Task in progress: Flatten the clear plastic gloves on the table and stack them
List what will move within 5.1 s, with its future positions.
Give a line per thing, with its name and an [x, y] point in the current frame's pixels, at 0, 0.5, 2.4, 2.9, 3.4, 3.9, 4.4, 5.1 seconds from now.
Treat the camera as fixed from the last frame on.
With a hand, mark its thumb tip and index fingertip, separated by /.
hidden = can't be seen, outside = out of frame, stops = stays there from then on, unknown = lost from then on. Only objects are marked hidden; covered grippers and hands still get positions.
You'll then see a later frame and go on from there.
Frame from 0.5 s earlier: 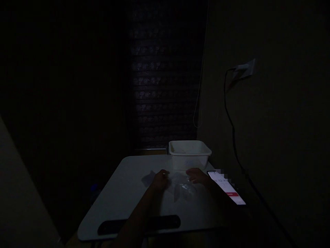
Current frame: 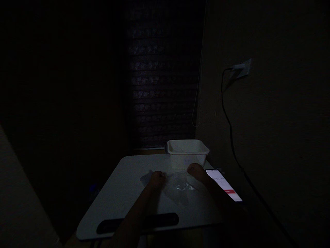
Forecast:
left hand: [164, 178]/[164, 181] [166, 181]/[166, 186] [162, 180]/[160, 181] [189, 206]/[187, 192] [190, 207]/[189, 199] [183, 198]/[180, 186] [183, 200]/[180, 187] [192, 218]/[191, 200]
right hand: [188, 170]/[187, 173] [189, 165]/[186, 163] unknown

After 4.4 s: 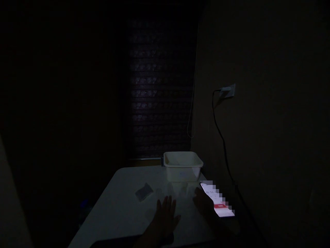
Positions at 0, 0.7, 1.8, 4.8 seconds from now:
clear plastic glove: [178, 198] [170, 202] [168, 205] [162, 206]
left hand: [179, 216]/[176, 202] [188, 237]/[187, 216] [181, 232]/[183, 219] unknown
right hand: [193, 199]/[188, 194] [187, 196]/[178, 191] [177, 192]/[170, 187] [173, 209]/[164, 208]

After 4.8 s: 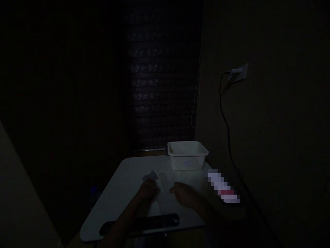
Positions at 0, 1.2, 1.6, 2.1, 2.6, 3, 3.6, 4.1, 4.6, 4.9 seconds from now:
clear plastic glove: [167, 193] [174, 191] [175, 192] [172, 193] [174, 192] [172, 192] stops
right hand: [178, 195]/[169, 195] [194, 181]/[190, 180] [194, 182]/[189, 179] [172, 197]/[168, 187] [177, 191]/[174, 181] [173, 190]/[171, 181] [174, 194]/[170, 185] [174, 189]/[173, 181] [175, 186]/[175, 178] [174, 192]/[171, 184]

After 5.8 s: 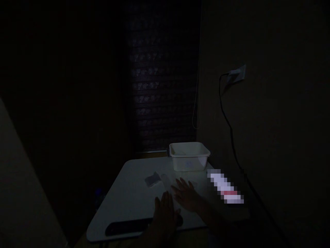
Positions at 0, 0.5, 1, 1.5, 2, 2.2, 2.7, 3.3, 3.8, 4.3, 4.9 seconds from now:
left hand: [178, 208]/[172, 196] [178, 208]/[172, 196] [178, 209]/[172, 197] [171, 203]/[170, 193] [171, 202]/[168, 191] [171, 204]/[168, 192] [175, 214]/[171, 199] [177, 214]/[174, 199] [179, 216]/[173, 199] [177, 213]/[173, 199] unknown
right hand: [174, 196]/[171, 186] [178, 190]/[176, 181] [178, 189]/[176, 181] [200, 185]/[196, 183] [195, 190]/[191, 181] [182, 190]/[179, 181] [174, 195]/[170, 186] [174, 201]/[170, 190] [179, 193]/[176, 184] [172, 202]/[167, 192] [175, 194]/[172, 185]

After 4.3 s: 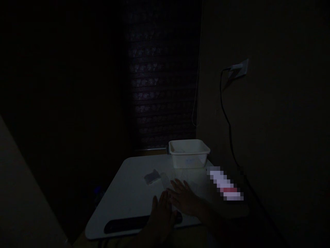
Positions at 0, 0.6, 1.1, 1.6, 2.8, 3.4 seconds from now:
clear plastic glove: [173, 189] [173, 189] [174, 190] [175, 199] stops
clear plastic glove: [152, 177] [152, 177] [152, 177] [155, 174] [165, 183] [165, 188]
right hand: [171, 199]/[166, 189] [175, 192]/[171, 183] [179, 188]/[176, 179] [174, 184]/[173, 176] [170, 181]/[168, 181] [174, 178]/[171, 172]

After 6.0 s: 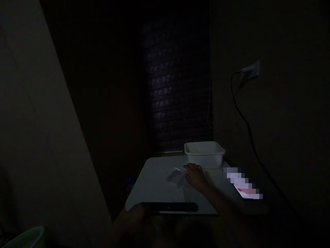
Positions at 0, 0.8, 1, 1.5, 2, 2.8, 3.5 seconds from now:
clear plastic glove: [177, 177] [179, 168] [180, 170] [174, 172] [174, 174] [160, 169] [161, 172]
left hand: [147, 216]/[149, 217] [172, 154]/[176, 154] [170, 155]/[171, 154] [153, 166]/[154, 166] [167, 173]/[167, 168] [170, 178]/[170, 171] [197, 192]/[193, 182]
right hand: [188, 175]/[183, 168] [184, 174]/[184, 164] [192, 167]/[189, 168] [198, 166]/[195, 165] [207, 175]/[202, 171] [203, 184]/[201, 176] [215, 181]/[209, 176]

